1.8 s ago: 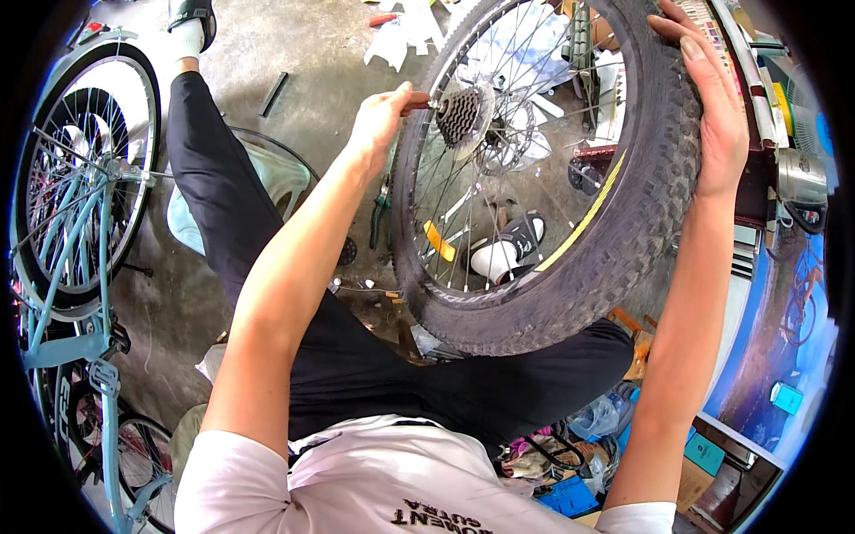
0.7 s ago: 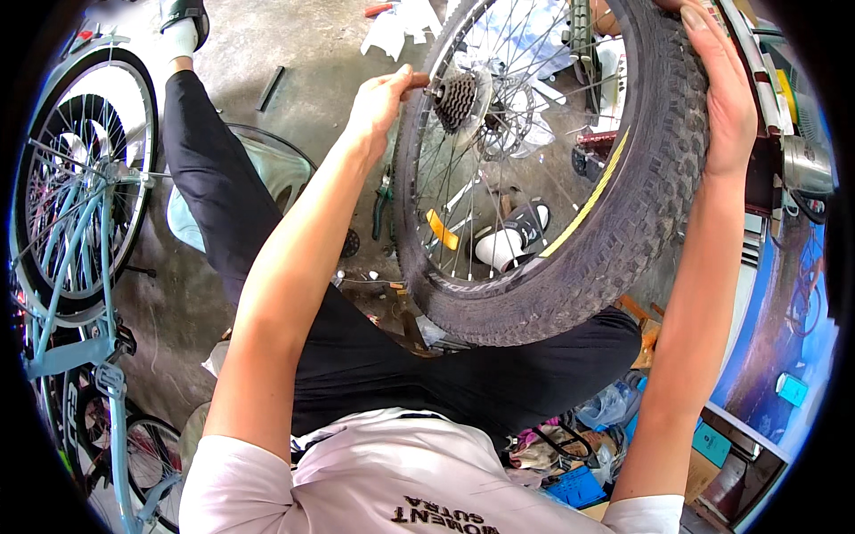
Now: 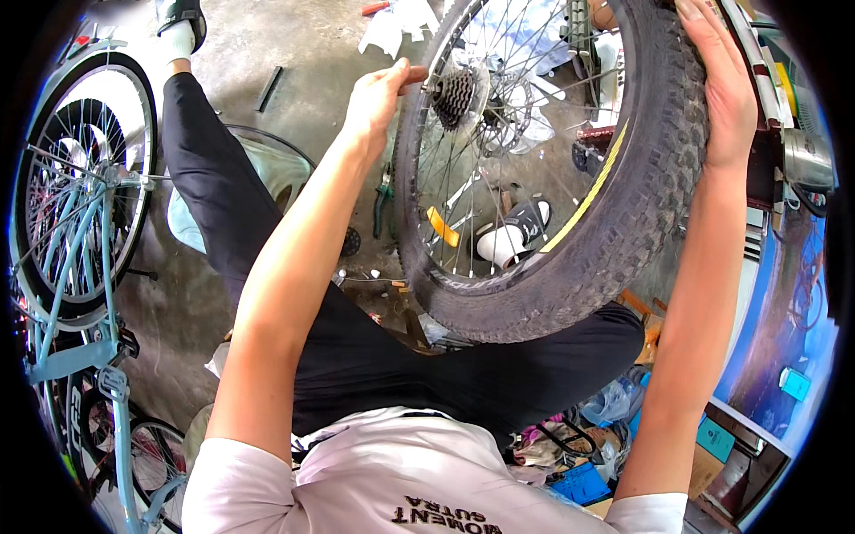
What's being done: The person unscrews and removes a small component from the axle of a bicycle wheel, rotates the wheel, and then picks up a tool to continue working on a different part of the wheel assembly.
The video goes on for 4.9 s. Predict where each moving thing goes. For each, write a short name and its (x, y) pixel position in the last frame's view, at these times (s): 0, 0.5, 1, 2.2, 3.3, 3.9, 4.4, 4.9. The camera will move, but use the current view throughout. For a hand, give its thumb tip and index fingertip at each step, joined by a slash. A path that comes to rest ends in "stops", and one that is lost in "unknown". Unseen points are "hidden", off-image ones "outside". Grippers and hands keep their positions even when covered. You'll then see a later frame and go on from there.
bicycle wheel with knobby tire: (545, 136) (546, 139) (547, 141) (552, 98) (557, 69) (547, 64) (563, 64) (513, 23)
left hand: (409, 63)/(429, 71) (406, 83)/(413, 88) (450, 82)/(439, 59) (596, 30)/outside (555, 32)/outside (543, 27)/outside (551, 39)/outside (536, 103)/outside

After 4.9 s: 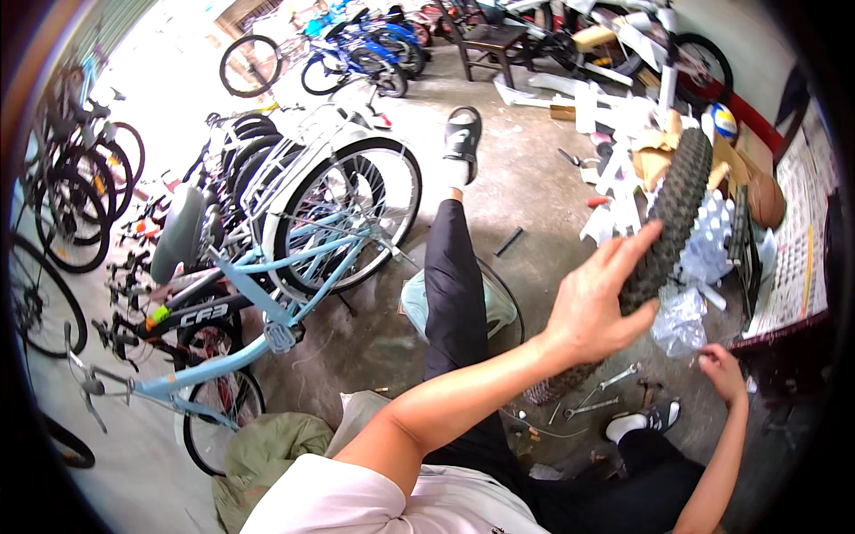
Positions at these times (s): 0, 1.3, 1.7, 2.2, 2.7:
bicycle wheel with knobby tire: (641, 260) (612, 252) (615, 251) (625, 250) (628, 250)
left hand: (647, 306)/(650, 223) (642, 291)/(621, 209) (651, 286)/(628, 204) (670, 273)/(638, 190) (681, 244)/(650, 159)
right hand: (703, 364)/(703, 355) (707, 358)/(705, 351) (708, 358)/(707, 350) (710, 356)/(708, 348) (719, 357)/(720, 350)

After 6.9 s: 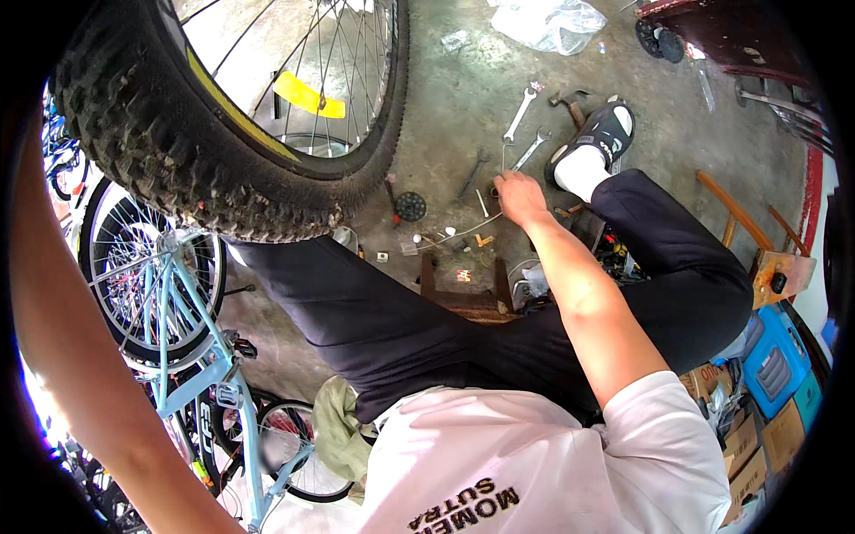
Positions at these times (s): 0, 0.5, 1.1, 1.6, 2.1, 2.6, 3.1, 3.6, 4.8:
right hand: (499, 196)/(498, 189) (466, 187)/(461, 182) (474, 184)/(471, 178) (505, 159)/(500, 132) (690, 60)/(690, 36) outside outside outside unknown

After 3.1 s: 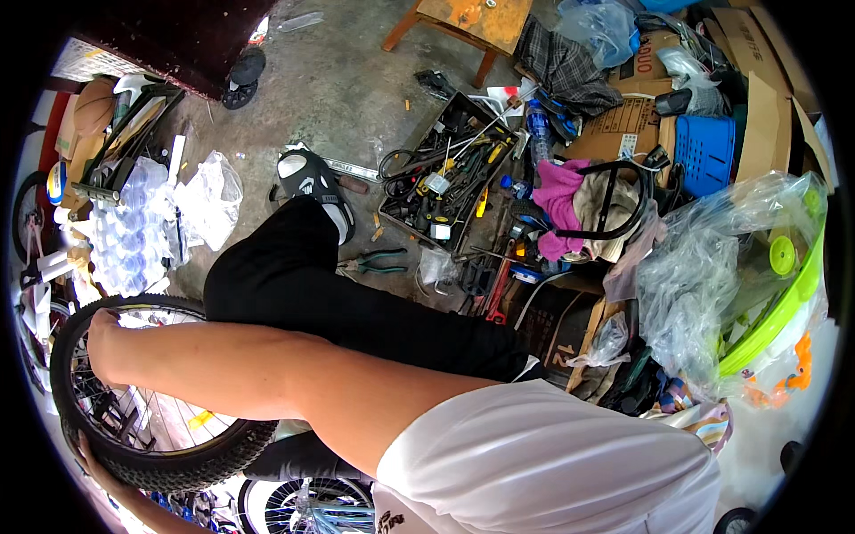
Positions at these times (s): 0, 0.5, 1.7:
bicycle wheel with knobby tire: (163, 398) (170, 404) (162, 440)
left hand: (73, 436)/(70, 431) (97, 453)/(90, 442) (142, 428)/(141, 443)
right hand: (124, 380)/(116, 365) (135, 376)/(130, 362) (115, 444)/(74, 403)

